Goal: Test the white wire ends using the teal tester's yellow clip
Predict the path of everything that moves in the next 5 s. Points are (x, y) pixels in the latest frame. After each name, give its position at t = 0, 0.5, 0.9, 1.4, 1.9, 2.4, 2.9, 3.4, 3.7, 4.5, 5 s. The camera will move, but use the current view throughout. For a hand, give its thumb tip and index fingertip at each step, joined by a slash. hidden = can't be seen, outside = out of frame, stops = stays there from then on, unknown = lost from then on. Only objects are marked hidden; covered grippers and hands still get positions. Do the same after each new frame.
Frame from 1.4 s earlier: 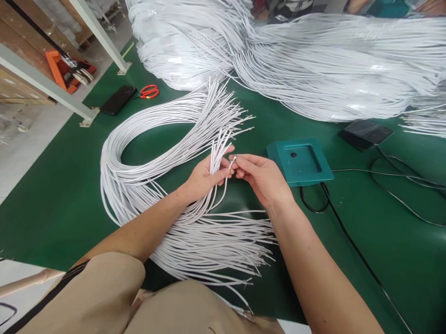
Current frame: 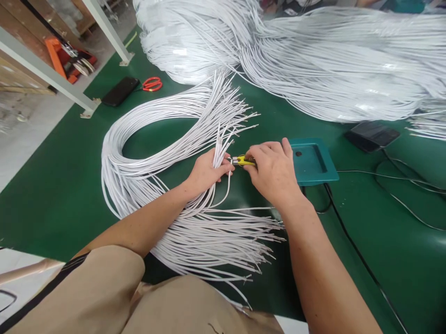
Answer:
single white wire: (229, 186) (229, 186) (229, 186) (227, 186) (217, 198) (243, 198) stops
left hand: (233, 167)/(228, 157) (235, 166)/(231, 156) (232, 167)/(230, 157) (232, 166)/(229, 157) (230, 166)/(232, 158) (240, 175)/(232, 169) (237, 169)/(226, 168) (238, 172)/(228, 170) (236, 169)/(228, 169) (233, 166)/(233, 152) (233, 167)/(232, 156)
right hand: (249, 160)/(245, 160) (254, 159)/(249, 158) (255, 156)/(249, 157) (270, 150)/(274, 135) (222, 195)/(224, 202) (239, 158)/(240, 161) (236, 158)/(237, 164) (238, 152)/(244, 169) (241, 152)/(237, 162) (257, 160)/(249, 157) (260, 160)/(251, 162)

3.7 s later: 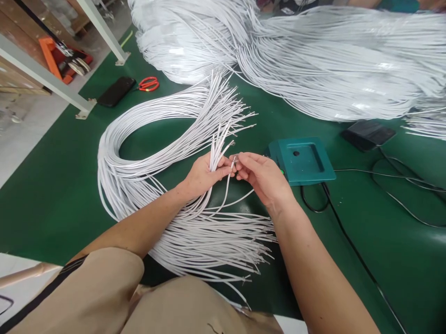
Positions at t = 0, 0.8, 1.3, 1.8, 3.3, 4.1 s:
single white wire: (227, 187) (224, 187) (224, 187) (223, 188) (243, 207) (243, 207)
left hand: (234, 169)/(225, 169) (231, 166)/(231, 153) (231, 167)/(229, 156) (229, 168)/(228, 158) (235, 170)/(232, 164) (240, 171)/(229, 168)
right hand: (238, 152)/(234, 162) (255, 160)/(247, 157) (258, 160)/(249, 162) (267, 151)/(270, 137) (236, 153)/(241, 162) (242, 142)/(235, 159)

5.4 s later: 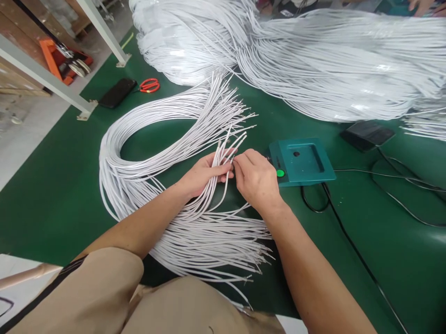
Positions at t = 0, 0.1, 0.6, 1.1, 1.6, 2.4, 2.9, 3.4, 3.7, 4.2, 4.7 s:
single white wire: (226, 188) (226, 188) (224, 188) (226, 188) (266, 191) (249, 216) stops
left hand: (233, 165)/(235, 152) (233, 166)/(235, 153) (232, 166)/(229, 156) (234, 169)/(232, 161) (228, 162)/(224, 150) (237, 164)/(225, 162) (236, 166)/(222, 165) (237, 168)/(221, 167) (236, 167)/(235, 149) (232, 167)/(231, 154) (231, 167)/(230, 157)
right hand: (239, 161)/(234, 169) (242, 160)/(238, 161) (256, 160)/(250, 163) (271, 150)/(274, 138) (220, 190)/(217, 194) (235, 159)/(237, 166) (237, 160)/(242, 171) (242, 157)/(235, 164) (236, 160)/(234, 162) (255, 158)/(250, 156) (255, 157)/(249, 159)

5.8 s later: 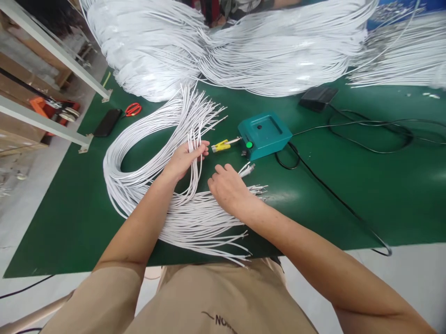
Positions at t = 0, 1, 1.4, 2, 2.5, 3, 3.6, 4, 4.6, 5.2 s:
bunch of white wires: (194, 154) (198, 161) (196, 161) (195, 164) (194, 160) (198, 161) (200, 161) (201, 162) (199, 160) (197, 157)
left hand: (206, 145)/(208, 144) (211, 158)/(205, 160) (209, 157)/(203, 161) (210, 161)/(204, 161) (214, 157)/(207, 157) (214, 155)/(205, 154) (214, 155)/(207, 155) (216, 157)/(209, 157) (213, 153)/(212, 142) (213, 149)/(209, 143)
right hand: (217, 185)/(216, 189) (227, 166)/(225, 172) (229, 159)/(226, 165) (225, 165)/(225, 169) (204, 140)/(211, 145) (211, 148)/(209, 151) (213, 149)/(214, 152) (212, 143)/(216, 153) (211, 149)/(213, 152) (229, 137)/(229, 141)

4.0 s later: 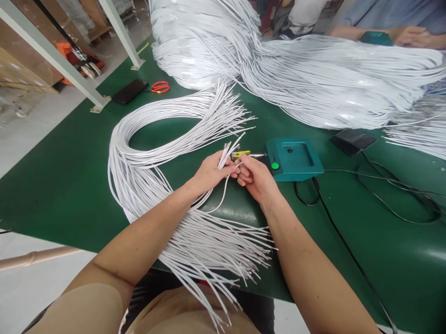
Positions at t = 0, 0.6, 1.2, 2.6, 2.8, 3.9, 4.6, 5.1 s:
bunch of white wires: (220, 168) (218, 165) (216, 161) (211, 160) (211, 161) (218, 168) stops
single white wire: (225, 188) (228, 185) (227, 184) (222, 190) (222, 212) (244, 201) stops
left hand: (238, 168)/(230, 165) (237, 163)/(237, 151) (236, 159)/(233, 150) (230, 157)/(226, 145) (227, 149)/(227, 150) (239, 169)/(227, 163) (239, 169)/(228, 163) (236, 165)/(234, 154)
right hand: (241, 153)/(239, 164) (236, 159)/(236, 162) (255, 151)/(252, 155) (221, 184)/(222, 185) (220, 191)/(224, 198) (240, 160)/(243, 166) (244, 154)/(237, 161) (244, 161)/(239, 160)

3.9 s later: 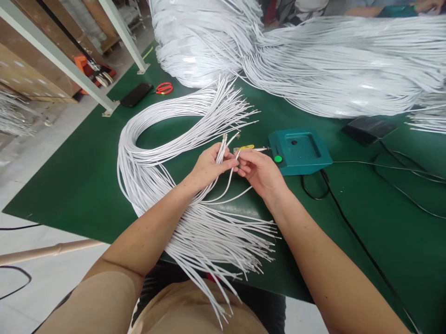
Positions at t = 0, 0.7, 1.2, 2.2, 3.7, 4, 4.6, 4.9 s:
bunch of white wires: (218, 162) (218, 163) (218, 161) (219, 157) (219, 157) (221, 158) (212, 156) (212, 156)
single white wire: (230, 180) (229, 179) (228, 180) (226, 178) (228, 176) (228, 177) (223, 174) (223, 161)
left hand: (239, 162)/(227, 157) (239, 162)/(229, 157) (237, 158)/(235, 148) (232, 157)/(231, 147) (235, 154)/(234, 145) (234, 158)/(234, 149) (228, 152)/(226, 142) (227, 151)/(225, 138)
right hand: (239, 153)/(243, 159) (242, 146)/(236, 154) (244, 154)/(240, 154) (252, 147)/(250, 153) (255, 150)/(248, 150) (252, 147)/(245, 149) (257, 144)/(255, 135) (217, 183)/(215, 188)

